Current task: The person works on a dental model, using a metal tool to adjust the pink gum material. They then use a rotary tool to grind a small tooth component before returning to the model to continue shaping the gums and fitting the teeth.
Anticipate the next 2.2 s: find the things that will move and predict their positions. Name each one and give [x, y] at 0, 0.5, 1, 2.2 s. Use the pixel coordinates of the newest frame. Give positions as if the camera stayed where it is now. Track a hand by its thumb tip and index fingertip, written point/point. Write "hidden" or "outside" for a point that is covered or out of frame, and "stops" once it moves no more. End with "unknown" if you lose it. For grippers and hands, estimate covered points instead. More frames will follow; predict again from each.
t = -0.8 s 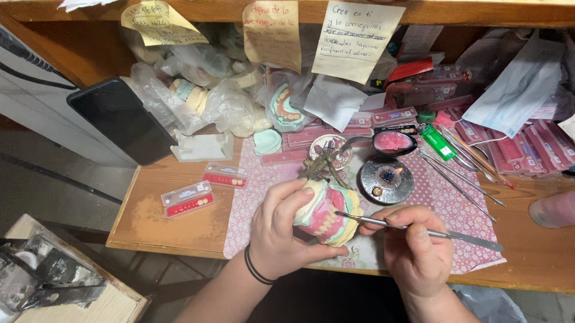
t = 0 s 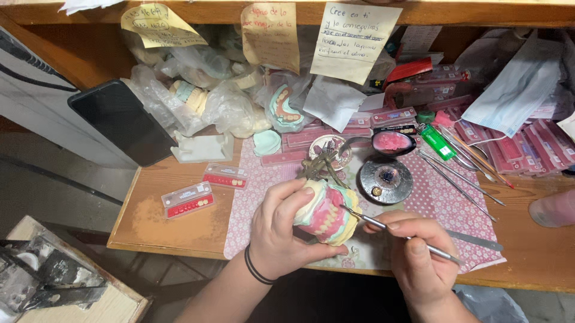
metal wax carving tool: [402, 234] [443, 232] [463, 165] [422, 230]
right hand: [415, 244]/[392, 230] [444, 228]/[428, 225] [464, 152]/[443, 153] [413, 226]/[392, 218]

